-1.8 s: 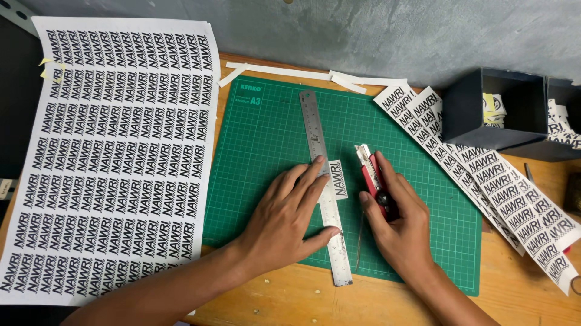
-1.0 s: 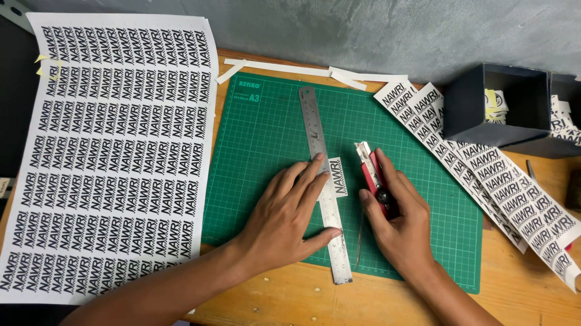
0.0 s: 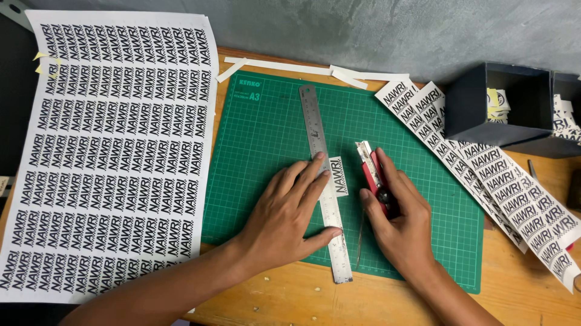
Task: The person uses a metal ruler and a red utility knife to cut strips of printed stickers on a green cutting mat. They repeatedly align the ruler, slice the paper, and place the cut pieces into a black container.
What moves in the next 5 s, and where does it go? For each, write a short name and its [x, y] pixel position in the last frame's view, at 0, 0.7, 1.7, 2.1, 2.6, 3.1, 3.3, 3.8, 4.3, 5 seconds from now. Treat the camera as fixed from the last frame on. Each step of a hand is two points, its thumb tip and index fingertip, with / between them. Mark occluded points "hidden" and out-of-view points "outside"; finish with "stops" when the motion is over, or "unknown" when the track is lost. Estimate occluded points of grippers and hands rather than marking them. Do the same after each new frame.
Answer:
red utility knife: [375, 179] [375, 179] [361, 182] [347, 183] [340, 179] [346, 181] [343, 182] [351, 179] [363, 180] [364, 183]
left hand: [342, 229]/[329, 174] [343, 230]/[328, 187] [336, 230]/[326, 190] [334, 232]/[326, 193] [333, 234]/[323, 198] [334, 232]/[322, 195] [333, 230]/[323, 196] [334, 230]/[322, 199] [334, 230]/[323, 195] [339, 230]/[327, 190]
right hand: [364, 191]/[379, 150] [364, 191]/[379, 150] [358, 199]/[361, 165] [349, 198]/[345, 161] [351, 193]/[341, 156] [348, 201]/[345, 157] [345, 203]/[346, 162] [350, 198]/[353, 156] [353, 195]/[362, 157] [354, 199]/[374, 192]

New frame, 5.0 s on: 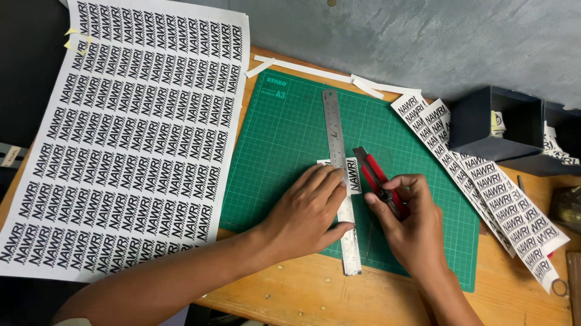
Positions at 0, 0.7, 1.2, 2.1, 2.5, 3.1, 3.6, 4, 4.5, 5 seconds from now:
red utility knife: [379, 183] [360, 184] [359, 194] [381, 217] [362, 186] [395, 186] [387, 200] [381, 200] [422, 190] [559, 174]
single NAWRI sticker: hidden hidden hidden [353, 177] [353, 177] [353, 177] [365, 178] [371, 173] [415, 154] [574, 141]
left hand: [355, 225]/[347, 186] [353, 225]/[345, 188] [354, 224]/[348, 189] [355, 226]/[347, 188] [352, 226]/[344, 196] [355, 227]/[348, 193] [358, 225]/[356, 182] [357, 223]/[368, 177] [374, 227]/[403, 159] [509, 189]/[574, 140]
right hand: [370, 198]/[388, 192] [360, 200]/[362, 162] [362, 209]/[356, 170] [378, 234]/[381, 194] [359, 197]/[358, 164] [395, 200]/[392, 178] [390, 213]/[382, 178] [391, 214]/[370, 174] [432, 213]/[415, 164] [565, 192]/[574, 146]

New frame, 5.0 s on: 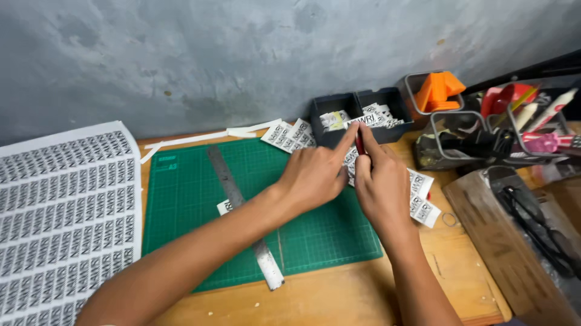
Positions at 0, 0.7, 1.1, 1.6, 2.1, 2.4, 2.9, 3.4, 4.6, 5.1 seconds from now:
metal ruler: [244, 216] [244, 216] [244, 216] [244, 216] [241, 229] stops
red utility knife: [360, 147] [363, 146] [284, 194] [266, 211] [267, 212] [264, 217] [260, 229] [258, 221] [265, 205] [261, 206]
short printed sticker strip: [226, 209] [226, 209] [231, 222] [239, 214] [244, 211] [245, 212] stops
left hand: [344, 171]/[356, 121] [327, 170]/[340, 118] [231, 251]/[227, 232] [244, 265]/[229, 227] [250, 242]/[233, 212] [251, 248]/[231, 213] [250, 247]/[229, 212] [248, 250]/[231, 218] [248, 255]/[227, 213] [247, 252]/[226, 208]
right hand: [366, 157]/[360, 125] [365, 159]/[375, 126] [281, 209]/[282, 172] [259, 233]/[264, 191] [270, 224]/[265, 190] [268, 226]/[257, 200] [267, 240]/[251, 218] [262, 231]/[247, 208] [262, 215]/[262, 193] [259, 217]/[260, 191]

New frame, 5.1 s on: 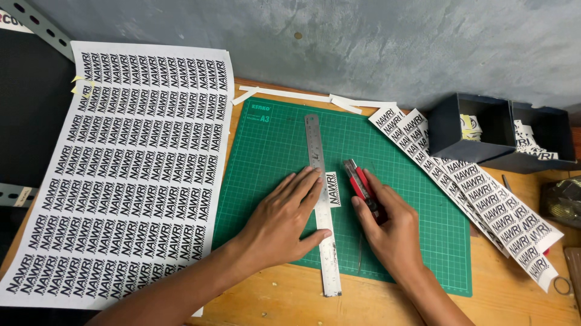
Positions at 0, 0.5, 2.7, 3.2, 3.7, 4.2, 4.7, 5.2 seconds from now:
red utility knife: [362, 190] [362, 190] [359, 199] [359, 199] [359, 199] [363, 172] [361, 177] [361, 179]

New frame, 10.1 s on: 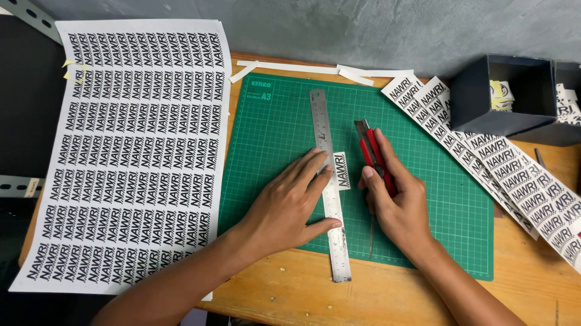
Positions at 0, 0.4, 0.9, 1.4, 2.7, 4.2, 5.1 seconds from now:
red utility knife: [374, 160] [367, 165] [351, 178] [345, 182] [345, 184] [362, 179] [383, 203]
right hand: [368, 170]/[374, 133] [363, 177]/[367, 139] [350, 196]/[348, 158] [344, 200]/[340, 160] [343, 198]/[339, 159] [364, 191]/[360, 159] [382, 218]/[378, 185]

